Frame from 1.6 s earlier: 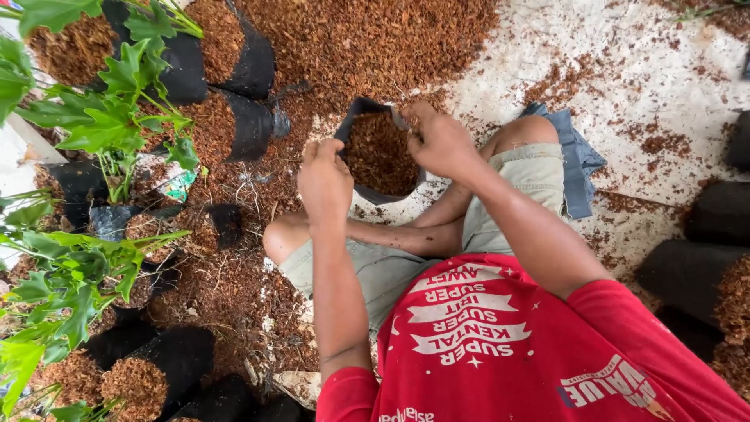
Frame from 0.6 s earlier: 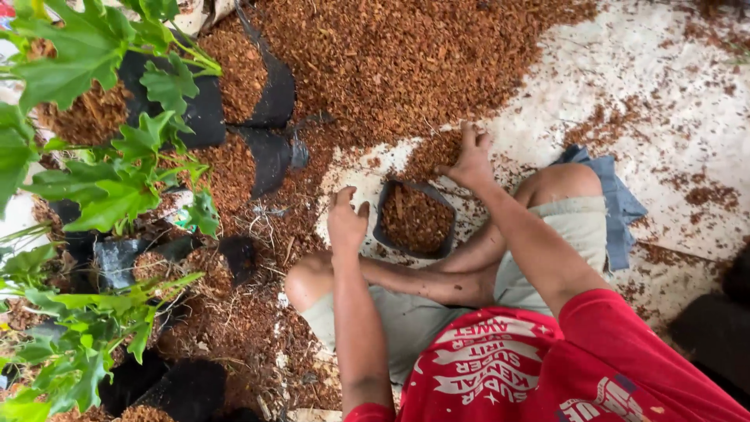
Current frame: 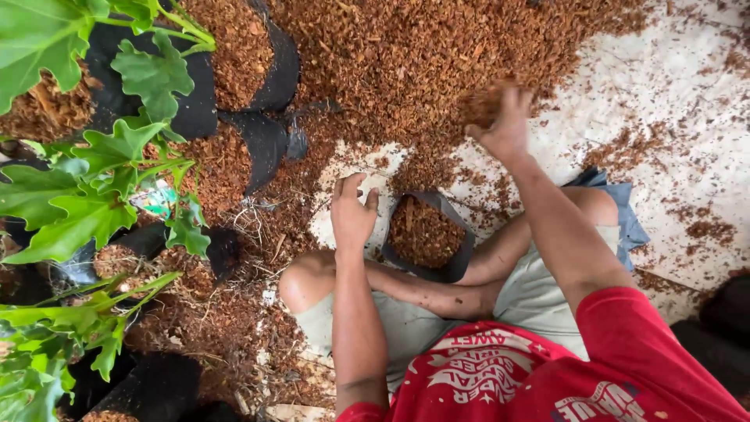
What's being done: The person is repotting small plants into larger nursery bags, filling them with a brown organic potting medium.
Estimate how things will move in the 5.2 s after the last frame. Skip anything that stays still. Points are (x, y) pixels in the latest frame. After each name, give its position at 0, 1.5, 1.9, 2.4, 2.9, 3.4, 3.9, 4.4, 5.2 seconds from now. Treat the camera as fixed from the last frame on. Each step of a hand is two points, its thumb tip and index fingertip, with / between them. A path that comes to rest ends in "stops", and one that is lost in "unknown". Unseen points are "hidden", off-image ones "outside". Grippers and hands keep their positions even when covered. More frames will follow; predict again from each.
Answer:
large black nursery bag: (428, 236) (420, 227) (431, 235) (406, 237) (412, 231) (417, 242) (431, 221) (433, 228) (418, 246)
left hand: (374, 192)/(364, 178) (444, 247)/(441, 251) (434, 241)/(439, 225) (430, 231)/(430, 240) (409, 221)/(406, 224) (386, 241)/(385, 223) (392, 243)/(395, 225) (391, 239)/(397, 211) (305, 330)/(279, 328)
right hand: (467, 128)/(494, 89) (458, 231)/(460, 210) (430, 201)/(433, 179) (433, 210)/(433, 191) (407, 189)/(403, 188) (420, 240)/(419, 239) (424, 246)/(431, 242) (479, 220)/(463, 201) (527, 196)/(545, 166)

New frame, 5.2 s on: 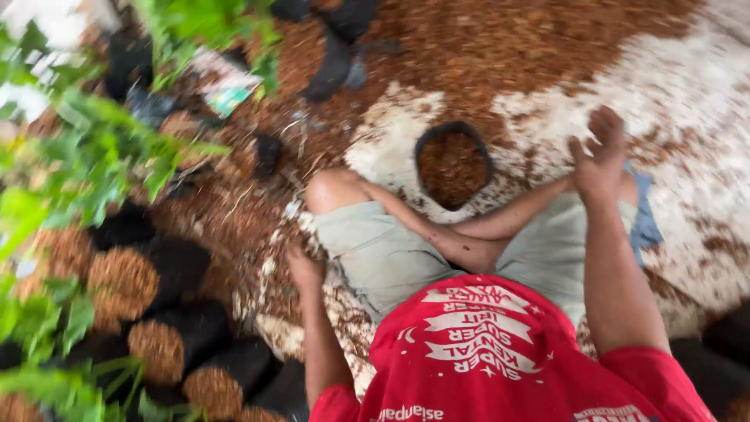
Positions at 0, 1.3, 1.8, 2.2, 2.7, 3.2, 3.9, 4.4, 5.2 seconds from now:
small leafy plant with root ball: (231, 152) (231, 152) (231, 152) (230, 150) (235, 151) (240, 156) (282, 145) (272, 154) (235, 170)
small black plastic plant bag: (266, 154) (266, 154) (266, 154) (266, 154) (266, 154) (270, 172) (246, 160) (238, 162) (266, 178)
left hand: (321, 250)/(298, 239) (246, 172)/(217, 170) (240, 158)/(238, 153) (228, 157)/(248, 159) (249, 153)/(245, 154) (245, 178)/(219, 181) (274, 153)/(270, 141) (249, 169)/(251, 154) (240, 189)/(227, 180)
right hand: (572, 144)/(598, 111) (540, 148)/(537, 146) (534, 149)/(530, 148) (534, 151)/(531, 150) (534, 154)/(532, 153) (533, 158)/(530, 155) (524, 159)/(523, 156) (525, 170)/(522, 164) (528, 169)/(525, 164)

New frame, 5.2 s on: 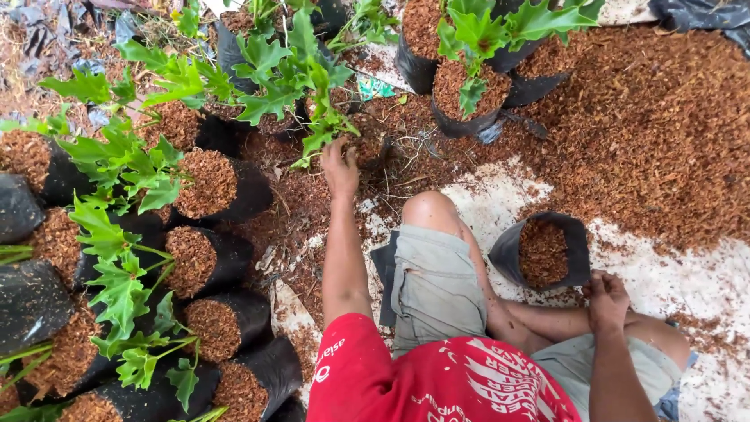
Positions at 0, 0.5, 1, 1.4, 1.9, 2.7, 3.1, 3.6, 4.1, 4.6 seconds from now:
small leafy plant with root ball: (356, 134) (363, 131) (358, 129) (358, 129) (360, 120) (564, 151) (651, 202) (628, 227) (687, 200) (722, 223)
small black plastic plant bag: (375, 155) (381, 154) (377, 149) (377, 149) (380, 146) (555, 193) (598, 239) (580, 257) (619, 227) (638, 247)
left hand: (351, 150)/(345, 137) (354, 135)/(356, 135) (374, 159)/(332, 139) (329, 142)/(341, 140) (371, 123)/(364, 127) (572, 158)/(569, 151) (667, 192)/(692, 151) (622, 269)/(589, 207) (704, 208)/(637, 174) (744, 226)/(728, 182)
right hand: (595, 276)/(594, 271) (599, 283)/(599, 277) (590, 281)/(589, 274) (591, 279)/(591, 273) (593, 277)/(592, 271) (572, 253)/(632, 160) (598, 250)/(644, 227) (618, 262)/(622, 240) (660, 219)/(626, 219) (663, 235)/(657, 229)

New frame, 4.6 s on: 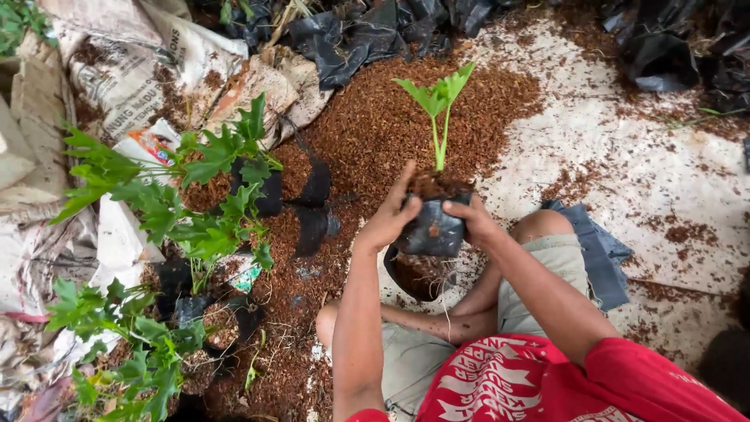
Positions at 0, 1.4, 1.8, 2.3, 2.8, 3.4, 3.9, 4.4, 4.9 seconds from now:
small leafy plant with root ball: (438, 176) (423, 165) (427, 171) (429, 173) (427, 171) (435, 188) (487, 175) (518, 171) (509, 172)
small black plastic plant bag: (432, 227) (410, 203) (412, 204) (413, 206) (406, 204) (403, 218) (454, 200) (474, 188) (470, 205)
torn clump of roots: hidden hidden hidden hidden hidden (340, 214) (374, 207) (325, 228) (314, 129)
left hand: (422, 188)/(414, 157) (430, 225)/(372, 203) (449, 243)/(383, 204) (433, 230)/(419, 217) (436, 236)/(381, 209) (408, 242)/(359, 206) (390, 220)/(384, 212) (326, 233)/(325, 229) (310, 167)/(246, 153)
right hand: (439, 202)/(442, 194) (434, 172)/(422, 189) (426, 171)/(421, 186) (425, 186)/(422, 191) (437, 188)/(431, 166) (437, 182)/(413, 183) (438, 197)/(426, 197) (465, 195)/(452, 197) (473, 208)/(461, 210)

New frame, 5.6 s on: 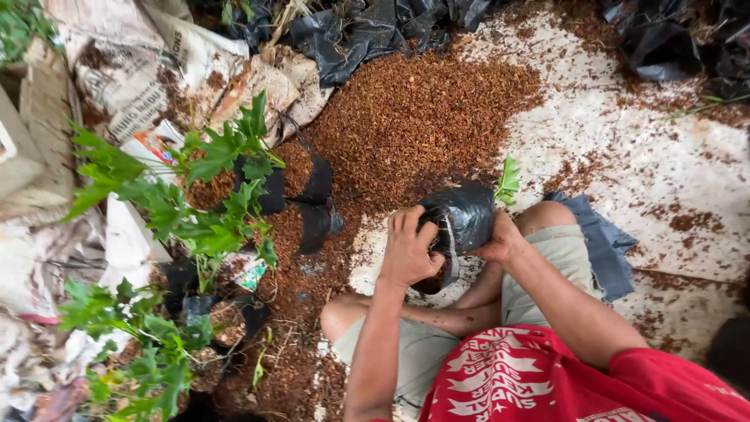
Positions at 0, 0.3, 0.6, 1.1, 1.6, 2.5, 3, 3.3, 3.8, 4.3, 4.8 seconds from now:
small leafy plant with root ball: (504, 188) (515, 190) (497, 178) (464, 180) (477, 175) (539, 151) (436, 182) (409, 195) (428, 200) (408, 182) (418, 188)
small black plastic plant bag: (458, 218) (457, 213) (451, 193) (412, 180) (475, 210) (327, 264) hidden hidden hidden hidden hidden
left hand: (435, 250)/(431, 233) (429, 240)/(423, 230) (429, 212)/(421, 214) (371, 198)/(372, 196) (429, 223)/(394, 191) (314, 277)/(308, 276) (421, 185)/(389, 163) (423, 204)/(377, 194) (393, 212)/(406, 210) (407, 189)/(369, 188) (442, 204)/(408, 196)
right hand: (474, 203)/(461, 210) (475, 193)/(468, 202) (478, 178)/(470, 184) (487, 180)/(476, 182) (505, 186)/(494, 186) (563, 152)/(551, 152) (467, 145)/(460, 145) (416, 174)/(436, 170) (411, 201)/(385, 182) (442, 146)/(452, 146) (457, 172)/(460, 172)

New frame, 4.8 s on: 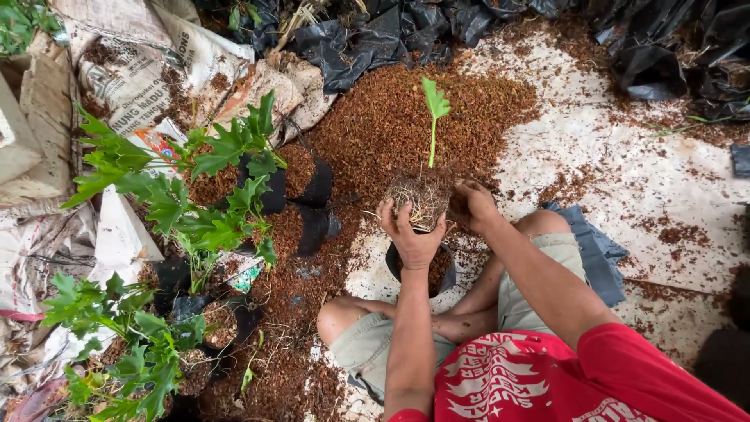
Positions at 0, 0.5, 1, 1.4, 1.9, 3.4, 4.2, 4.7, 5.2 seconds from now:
small leafy plant with root ball: (420, 196) (409, 190) (430, 185) (398, 212) (396, 209) (370, 240) (380, 258) (391, 268) (407, 260)
left hand: (444, 211)/(411, 201) (415, 199)/(379, 202) (391, 214)/(373, 199) (375, 224)/(364, 191) (399, 217)/(347, 193) (375, 263)/(336, 213) (393, 267)/(347, 252) (353, 273)/(374, 260) (416, 260)/(378, 257)
right hand: (457, 182)/(459, 182) (440, 195)/(445, 184) (482, 185)/(463, 176) (411, 175)/(410, 174) (416, 166)/(411, 178) (412, 171)/(379, 190) (417, 240)/(408, 241) (397, 231)/(393, 233) (436, 227)/(434, 240)

